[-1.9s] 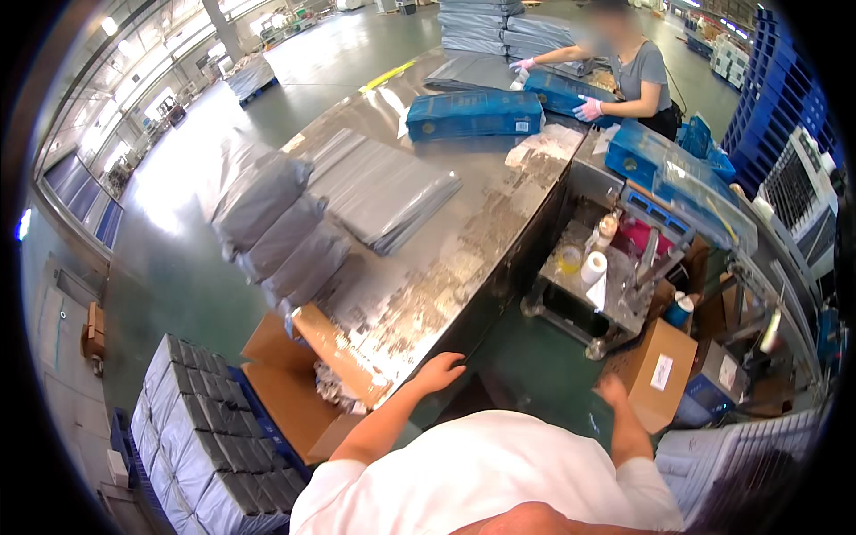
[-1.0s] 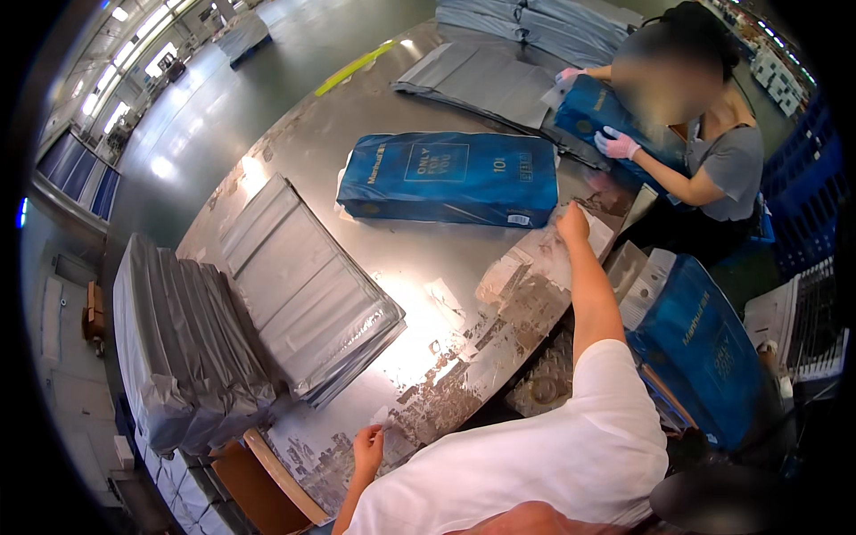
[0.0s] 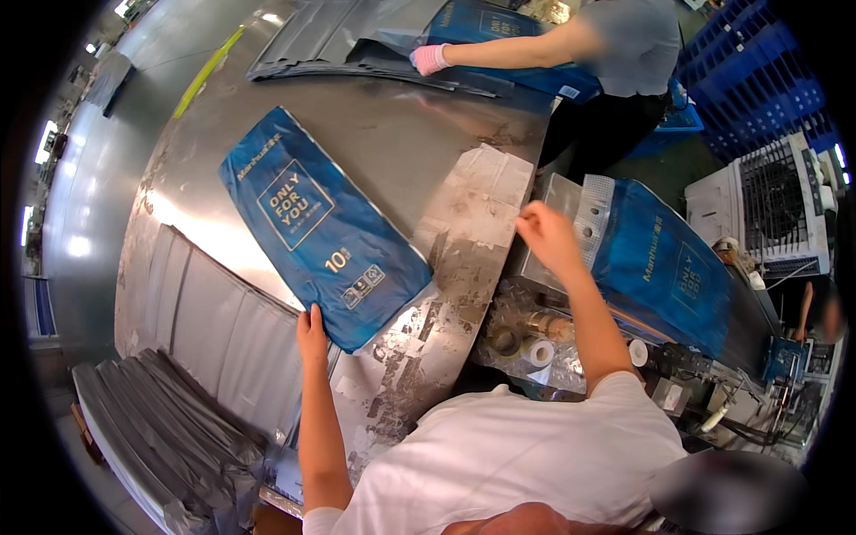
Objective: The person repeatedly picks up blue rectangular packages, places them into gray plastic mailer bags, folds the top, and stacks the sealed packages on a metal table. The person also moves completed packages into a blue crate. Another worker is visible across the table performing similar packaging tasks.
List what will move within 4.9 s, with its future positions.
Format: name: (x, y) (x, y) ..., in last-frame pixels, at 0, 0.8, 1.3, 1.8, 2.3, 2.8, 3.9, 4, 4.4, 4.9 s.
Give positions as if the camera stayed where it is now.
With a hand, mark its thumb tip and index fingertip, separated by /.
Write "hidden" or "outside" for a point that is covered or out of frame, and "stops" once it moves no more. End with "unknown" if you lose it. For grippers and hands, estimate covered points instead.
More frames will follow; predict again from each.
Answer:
blue tissue package: (321, 230) (304, 224) (264, 349) (345, 420) (382, 398) (376, 408) (390, 423) (416, 442) hidden hidden
gray plastic mailer bag: (227, 328) (227, 328) (227, 328) (227, 328) (220, 328) (234, 345) (281, 367) (306, 381) (270, 364) (276, 384)
left hand: (314, 307)/(318, 309) (207, 321)/(241, 291) (260, 480)/(265, 437) (342, 475)/(331, 466) (262, 413)/(263, 412) (269, 430)/(269, 430) (343, 457)/(343, 455) (385, 473)/(381, 471) (347, 460)/(348, 461) (369, 470)/(374, 472)
right hand: (515, 223)/(520, 218) (335, 189)/(317, 185) (366, 417)/(320, 376) (420, 440)/(402, 403) (300, 330)/(288, 328) (301, 341)/(301, 337) (388, 376)/(388, 371) (431, 393)/(432, 389) (398, 370)/(402, 363) (409, 436)/(399, 434)

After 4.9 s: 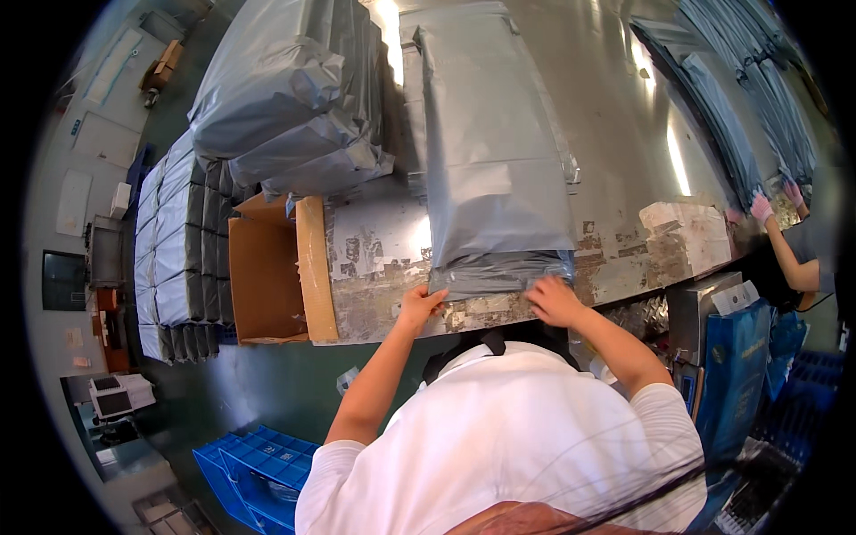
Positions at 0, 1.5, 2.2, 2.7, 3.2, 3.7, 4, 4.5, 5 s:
gray plastic mailer bag: (495, 154) (486, 126) (492, 81) outside (253, 2) stops
blue tissue package: hidden hidden hidden hidden (741, 375) (763, 369) (758, 305) (698, 143) (688, 145)
left hand: (444, 291)/(442, 299) (420, 204)/(420, 221) (448, 133)/(422, 103) (134, 73)/(156, 52) (250, 188)/(244, 192) (499, 244)/(503, 242) (484, 240)/(486, 239) (582, 197)/(583, 200) (607, 219)/(606, 224)
right hand: (529, 301)/(527, 290) (566, 194)/(567, 209) (562, 156)/(544, 152) outside (453, 207)/(448, 193) (722, 296)/(734, 289) (678, 259)/(677, 259) (710, 186)/(702, 193) (675, 237)/(671, 242)

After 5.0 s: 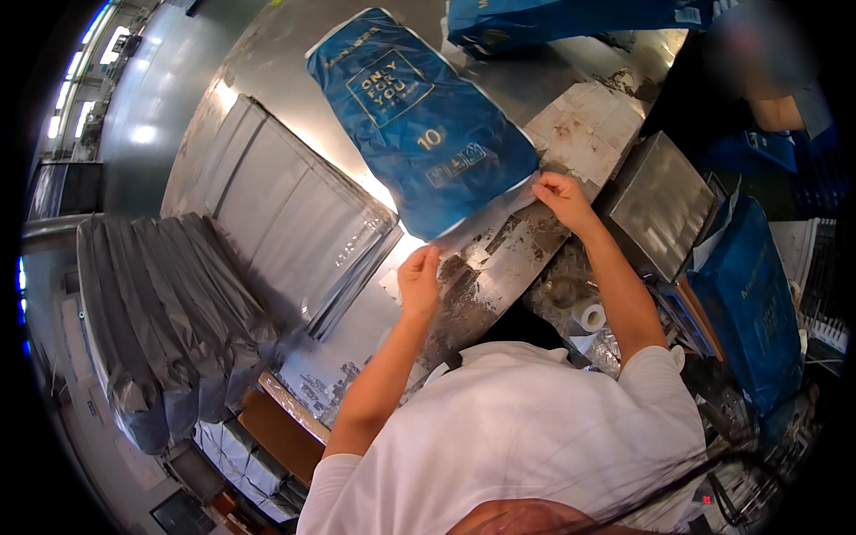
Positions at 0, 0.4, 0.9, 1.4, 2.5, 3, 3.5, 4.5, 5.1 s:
blue tissue package: (417, 123) (255, 273) (285, 300) (420, 235) (333, 380) (342, 380) (323, 386) (316, 388) (292, 404)
gray plastic mailer bag: (292, 214) (292, 214) (292, 214) (292, 214) (282, 236) (287, 273) (283, 228) (274, 204) (311, 223)
left hand: (434, 251)/(439, 252) (321, 268)/(337, 264) (318, 295)/(338, 295) (418, 254)/(401, 235) (298, 309)/(297, 302) (303, 309)/(301, 302) (298, 314)/(296, 308) (281, 293)/(276, 285) (282, 307)/(275, 304)
right hand: (534, 187)/(536, 195) (515, 165)/(515, 184) (535, 222)/(528, 227) (510, 179)/(505, 160) (354, 222)/(355, 211) (362, 215)/(362, 203) (346, 241)/(341, 228) (333, 204)/(333, 198) (346, 226)/(341, 214)

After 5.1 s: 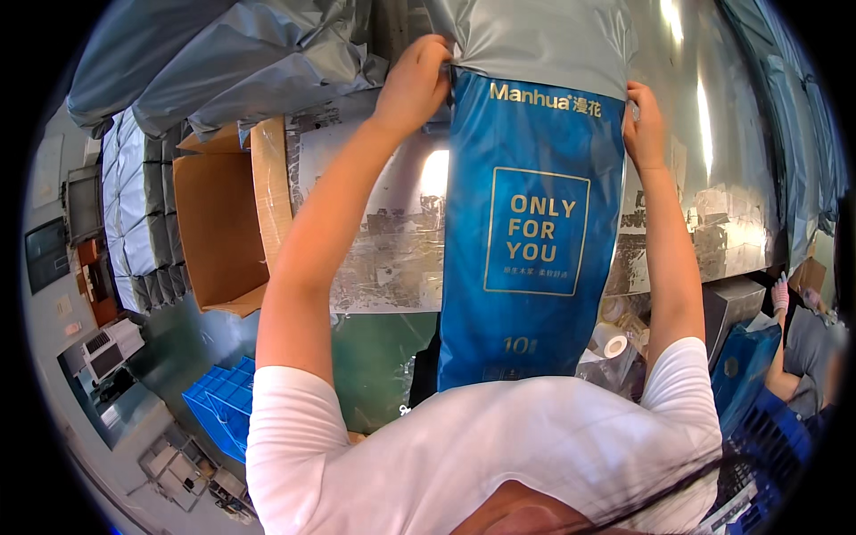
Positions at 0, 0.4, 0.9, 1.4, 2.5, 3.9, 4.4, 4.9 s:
blue tissue package: (531, 221) (530, 217) (529, 224) (524, 247) hidden hidden hidden hidden
gray plastic mailer bag: (538, 36) (539, 37) (536, 44) (532, 63) (497, 25) (484, 34) (493, 28) (479, 20)
left hand: (449, 60)/(445, 48) (455, 98)/(459, 91) (438, 131)/(437, 130) (436, 197)/(433, 196) (418, 211)/(412, 207) (425, 212)/(425, 216) (426, 207)/(429, 210) (428, 198)/(431, 201)
right hand: (621, 90)/(622, 77) (609, 98)/(611, 95) (604, 124)/(603, 122) (596, 185)/(597, 184) (590, 191)/(591, 189) (445, 221)/(453, 205) (469, 208)/(469, 207) (423, 198)/(423, 195)

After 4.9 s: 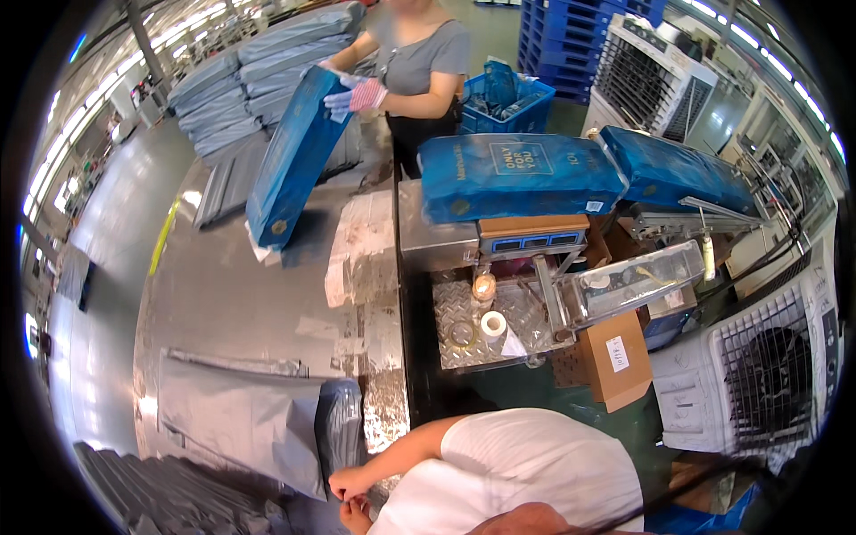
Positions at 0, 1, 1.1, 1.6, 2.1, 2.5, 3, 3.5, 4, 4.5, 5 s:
blue tissue package: (522, 174) (515, 172) (512, 174) (384, 216) (224, 300) (228, 318) stops
blue tissue package: (675, 171) (675, 171) (675, 171) (675, 171) (675, 171) (593, 176) (336, 187) (187, 292) (194, 294) stops
left hand: (352, 494)/(355, 492) (360, 475)/(363, 472) (357, 477)/(360, 475) (325, 441)/(321, 433) (267, 322)/(247, 312) (267, 348)/(256, 336) (234, 329)/(227, 320) (211, 318)/(207, 335) (221, 320)/(211, 333) (224, 331)/(224, 329) (371, 503)/(357, 513)
right hand: (348, 498)/(347, 498) (410, 203)/(411, 200) (403, 218)/(406, 218) (290, 267)/(287, 267) (443, 186)/(440, 176) (476, 211)/(473, 207) (224, 172)/(229, 162) (234, 247)/(235, 244) (252, 235)/(246, 251) (267, 268)/(272, 267) (334, 357)/(325, 352)

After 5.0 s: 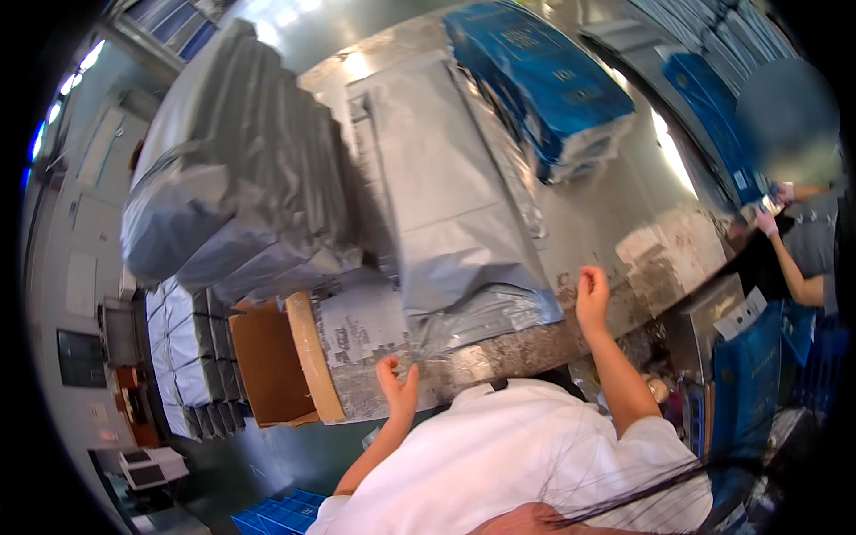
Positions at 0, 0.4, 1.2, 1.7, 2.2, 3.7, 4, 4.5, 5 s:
gray plastic mailer bag: (448, 201) (443, 211) (449, 223) (450, 211) (440, 208) (143, 123) stops
blue tissue package: (542, 70) (542, 70) (542, 70) (542, 70) (542, 70) (542, 70) (542, 70) (521, 91) (508, 215)
left hand: (420, 367)/(400, 356) (433, 349)/(434, 355) (413, 354)/(417, 345) (394, 325)/(397, 320) (405, 304)/(406, 307) (313, 330)/(325, 333) (458, 291)/(459, 295) (478, 127)/(482, 132) (481, 325)/(454, 269)
right hand: (572, 279)/(573, 266) (468, 294)/(471, 286) (587, 344)/(585, 336) (551, 278)/(552, 276) (522, 266)/(530, 272) (561, 296)/(562, 284) (698, 217)/(694, 220) (606, 149)/(586, 152) (576, 253)/(555, 234)

